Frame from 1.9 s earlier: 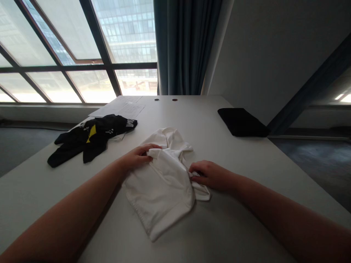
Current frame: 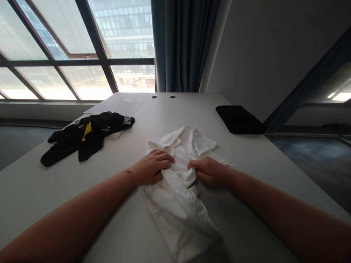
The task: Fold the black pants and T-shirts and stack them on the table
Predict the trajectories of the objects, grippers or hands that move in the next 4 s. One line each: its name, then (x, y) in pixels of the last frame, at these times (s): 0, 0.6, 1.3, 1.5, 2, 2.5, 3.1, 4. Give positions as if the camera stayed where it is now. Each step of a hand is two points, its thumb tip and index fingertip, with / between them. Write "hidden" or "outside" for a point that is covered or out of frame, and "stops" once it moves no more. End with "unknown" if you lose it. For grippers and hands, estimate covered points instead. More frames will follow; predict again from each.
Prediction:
white T-shirt: (178, 179) (182, 166) (182, 160) (183, 156) (182, 149) (184, 150) (195, 172) (199, 188)
left hand: (163, 173)/(170, 174) (140, 154)/(147, 151) (186, 224)/(203, 206) (173, 189)/(179, 180) (139, 144)/(136, 139) (150, 153)/(156, 147) (148, 149)/(150, 149) (158, 154)/(150, 157)
right hand: (193, 174)/(192, 177) (200, 156)/(213, 164) (202, 155)/(211, 158) (203, 154)/(211, 157) (205, 152)/(213, 157) (204, 155)/(208, 156) (200, 204)/(206, 207) (216, 144)/(209, 142)

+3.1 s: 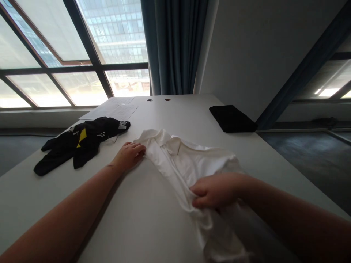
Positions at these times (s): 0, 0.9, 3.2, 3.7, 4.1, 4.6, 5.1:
white T-shirt: (189, 172) (195, 188) (180, 174) (182, 176) (174, 175) (175, 176) (182, 180)
left hand: (143, 152)/(146, 152) (153, 156)/(145, 159) unknown
right hand: (195, 203)/(200, 205) (210, 143)/(203, 142) (206, 150)/(209, 154) (208, 149)/(211, 153) (182, 181)/(174, 167) (180, 194)/(173, 179) (198, 224)/(204, 226)

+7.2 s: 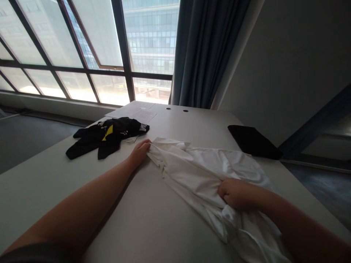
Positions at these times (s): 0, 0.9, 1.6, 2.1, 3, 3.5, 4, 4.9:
white T-shirt: (211, 181) (219, 177) (209, 184) (214, 188) (213, 205) (212, 202) (211, 204) (197, 200)
left hand: (150, 146)/(151, 149) (165, 157)/(164, 158) (166, 160)/(167, 164) (162, 158)/(164, 149) (191, 229)/(204, 202) (187, 215)/(195, 190) (187, 200)/(189, 178) (175, 169)/(170, 159)
right hand: (228, 201)/(228, 209) (208, 190)/(204, 189) (218, 219)/(214, 225) (198, 204)/(191, 198) (203, 181)/(198, 169) (209, 174)/(214, 178) unknown

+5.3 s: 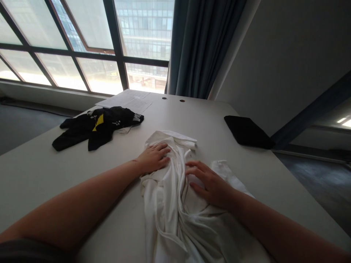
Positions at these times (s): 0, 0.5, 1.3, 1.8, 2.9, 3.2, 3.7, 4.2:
white T-shirt: (186, 199) (184, 203) stops
left hand: (169, 157)/(171, 152) (160, 138)/(167, 150) (149, 172)/(142, 173) (141, 175)/(146, 173) (141, 177)/(143, 176) (142, 175)/(143, 175) (144, 173)/(146, 176) (142, 178)/(150, 177)

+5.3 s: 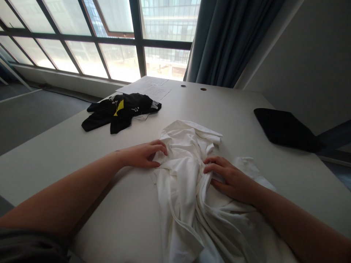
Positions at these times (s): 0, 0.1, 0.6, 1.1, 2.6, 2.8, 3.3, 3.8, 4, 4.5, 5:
left hand: (160, 165)/(166, 155) (159, 163)/(162, 152) (160, 163)/(153, 156) (158, 161)/(160, 154) (168, 158)/(162, 158) (167, 157)/(163, 152) (165, 159)/(167, 153) (164, 159)/(167, 153) (164, 159)/(166, 153) (167, 158)/(169, 154) (167, 158)/(168, 156)

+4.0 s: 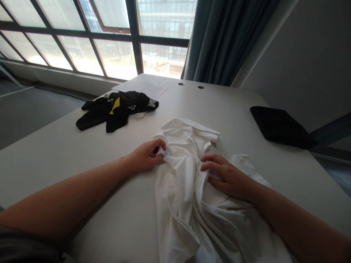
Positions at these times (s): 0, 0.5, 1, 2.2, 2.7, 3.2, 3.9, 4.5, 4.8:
white T-shirt: (197, 195) (197, 195) (197, 196) (198, 195) (202, 194) (205, 192) (205, 182) (204, 186) (188, 182)
left hand: (161, 158)/(164, 152) (165, 156)/(167, 152) (164, 156)/(166, 154) (161, 156)/(166, 152) (160, 148)/(162, 144) unknown
right hand: (207, 176)/(201, 172) (207, 176)/(201, 172) (208, 176)/(201, 172) (208, 171)/(206, 174) (207, 179)/(215, 184) (207, 170)/(211, 179) (217, 177)/(219, 177) (214, 179)/(223, 189) (204, 211)/(215, 221)

